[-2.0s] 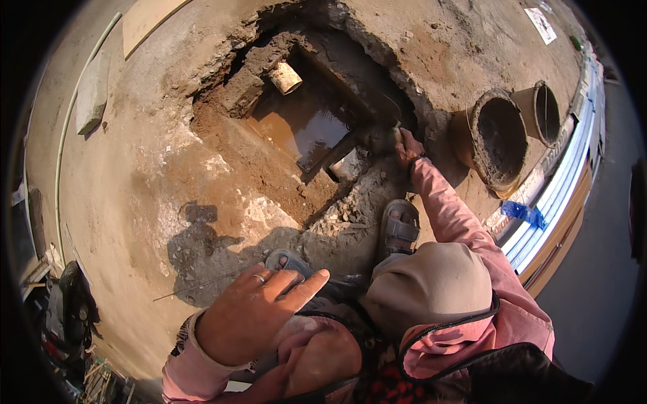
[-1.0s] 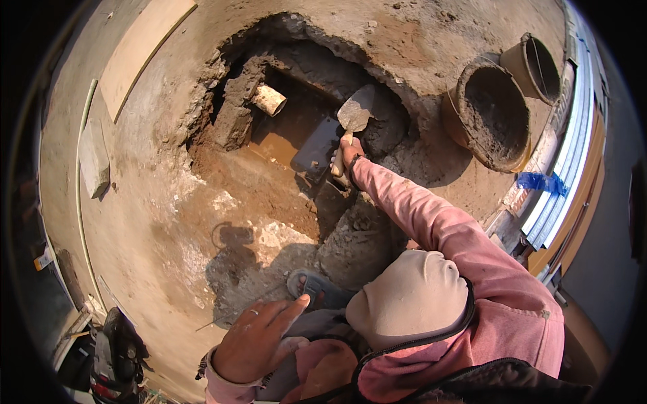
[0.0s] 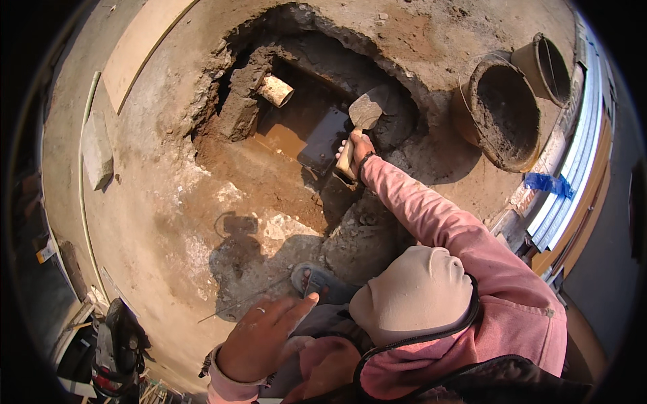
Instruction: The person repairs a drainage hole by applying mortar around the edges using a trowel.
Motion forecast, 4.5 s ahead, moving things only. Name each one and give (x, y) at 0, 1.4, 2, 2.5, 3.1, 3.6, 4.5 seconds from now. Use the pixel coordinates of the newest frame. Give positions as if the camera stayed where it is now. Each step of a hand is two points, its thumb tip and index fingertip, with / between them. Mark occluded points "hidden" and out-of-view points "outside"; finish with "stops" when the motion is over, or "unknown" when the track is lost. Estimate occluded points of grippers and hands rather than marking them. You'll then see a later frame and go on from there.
steel trowel with wooden handle: (362, 120) hidden (320, 67) (422, 113) (511, 132) (510, 152) (356, 176)
large bucket of mortar: (499, 115) (499, 115) (499, 115) (499, 115) (499, 115) (507, 119) (337, 213)
left hand: (312, 346)/(309, 296) (309, 369)/(310, 334) (312, 367)/(321, 337) (307, 354)/(312, 318) (341, 315)/(341, 262) (479, 92)/(457, 94) (302, 109)/(318, 114)
right hand: (352, 133)/(352, 134) (374, 119)/(366, 113) (332, 66)/(334, 56) (447, 168)/(450, 150) (535, 151)/(535, 141) (546, 170)/(535, 151) (409, 191)/(388, 172)

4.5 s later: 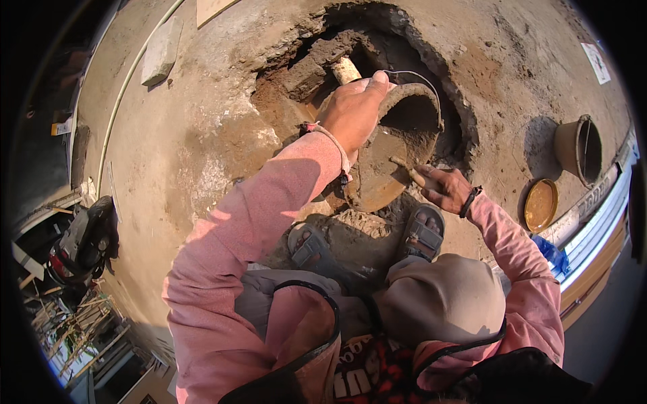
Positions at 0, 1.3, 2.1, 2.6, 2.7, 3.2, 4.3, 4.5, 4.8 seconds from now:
steel trowel with wooden handle: (392, 162) (411, 158) (261, 174) (272, 213) (274, 213) (355, 184) (417, 157) (406, 135) (404, 160)
large bucket of mortar: (386, 146) (238, 205) (240, 192) (238, 201) (244, 197) (245, 198) (239, 200) (245, 198) (244, 197)
left hand: (385, 73)/(389, 88) (180, 202)/(195, 195) (205, 175)/(216, 178) (211, 182)/(220, 177) (213, 178)/(222, 175) (198, 183)/(208, 181) stops
right hand: (432, 192)/(420, 169) (453, 171)/(437, 160) (293, 186)/(279, 169) (309, 224)/(294, 214) (312, 226)/(293, 214) (410, 197)/(385, 183) (446, 150)/(451, 149) (452, 143)/(440, 134) (452, 170)/(432, 159)

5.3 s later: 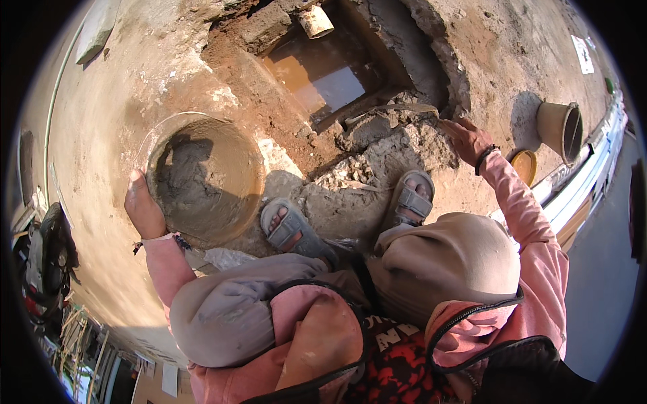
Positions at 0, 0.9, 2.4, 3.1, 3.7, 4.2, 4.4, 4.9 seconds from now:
steel trowel with wooden handle: (409, 109) (404, 113) (367, 122) (352, 116) (357, 124) (238, 152) (214, 145) (235, 193)
left hand: (137, 170)/(151, 166) (132, 172)/(147, 166) (133, 166)/(147, 163) (133, 168)/(149, 167) (132, 170)/(145, 166) (135, 159)/(147, 155) (147, 153)/(160, 153) (149, 171)/(164, 161)
right hand: (458, 139)/(442, 123) (452, 134)/(436, 122) (400, 115)/(389, 114) (376, 114)/(369, 115) (387, 121)/(379, 119) (326, 155)/(291, 132) (274, 162)/(243, 145) (282, 197)/(260, 190)

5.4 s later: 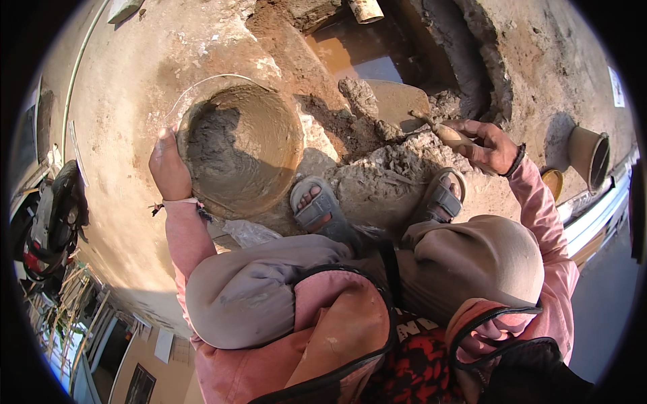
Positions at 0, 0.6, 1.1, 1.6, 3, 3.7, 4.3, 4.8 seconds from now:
steel trowel with wooden handle: (404, 109) (409, 120) (402, 105) (393, 108) (417, 112) (422, 99) (414, 119) (410, 121)
right hand: (460, 148)/(444, 126) (438, 155)/(435, 142) (439, 117)/(427, 114) (419, 109)/(411, 108) (459, 128)/(447, 125) (463, 135)/(445, 117) (451, 157)/(435, 137) (446, 129)/(438, 116)

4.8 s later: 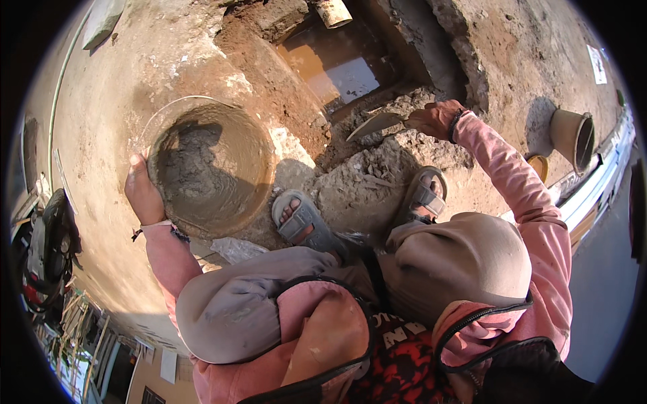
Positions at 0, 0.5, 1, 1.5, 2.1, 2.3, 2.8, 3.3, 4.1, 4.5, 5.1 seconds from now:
steel trowel with wooden handle: (384, 123) (424, 102) (431, 103) (453, 98) (412, 108) (421, 98) (448, 74) (417, 79) (345, 119) (352, 108) (456, 84)
large bucket of mortar: (211, 168) (208, 171) (209, 169) (204, 174) (201, 172) (203, 173) (205, 173) (208, 204) stops
left hand: (134, 157)/(147, 152) (132, 159)/(147, 153) (133, 158)/(149, 152) (130, 162)/(147, 157) (128, 160)/(147, 154) (129, 163)/(147, 158) (128, 165)/(145, 160) (138, 237)/(153, 227) (162, 261)/(174, 244) stops
right hand: (421, 128)/(412, 116) (456, 102)/(457, 94) (455, 97)/(458, 89) (488, 114)/(493, 108) (410, 135)/(402, 139) (435, 142)/(438, 133) (464, 53)/(454, 51) (414, 58)/(411, 58) (337, 99)/(334, 94) (369, 89)/(369, 84) (452, 77)/(449, 76)

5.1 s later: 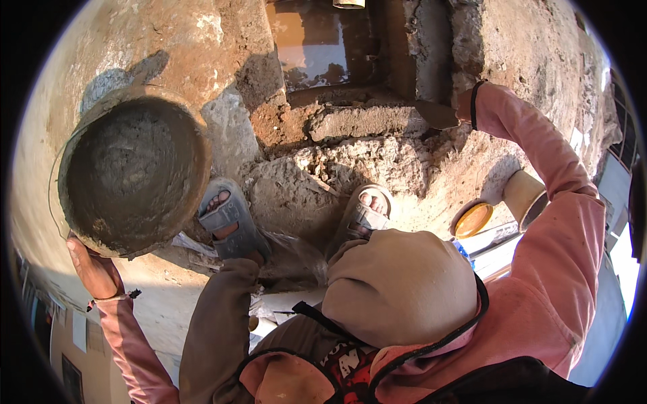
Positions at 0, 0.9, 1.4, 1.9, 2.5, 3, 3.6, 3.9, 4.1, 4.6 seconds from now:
steel trowel with wooden handle: (439, 114) (412, 111) (353, 102) (443, 116) (432, 112) (428, 110) (425, 84) (422, 102) (449, 79) (412, 121)
right hand: (439, 106)/(435, 103) (426, 112)/(424, 117) (385, 116)/(383, 111) (451, 112)/(443, 102) (449, 105)/(441, 94) (433, 92)/(425, 84) (430, 81)/(420, 74) (419, 87)/(414, 79) (450, 73)/(449, 64) (405, 138)/(401, 143)

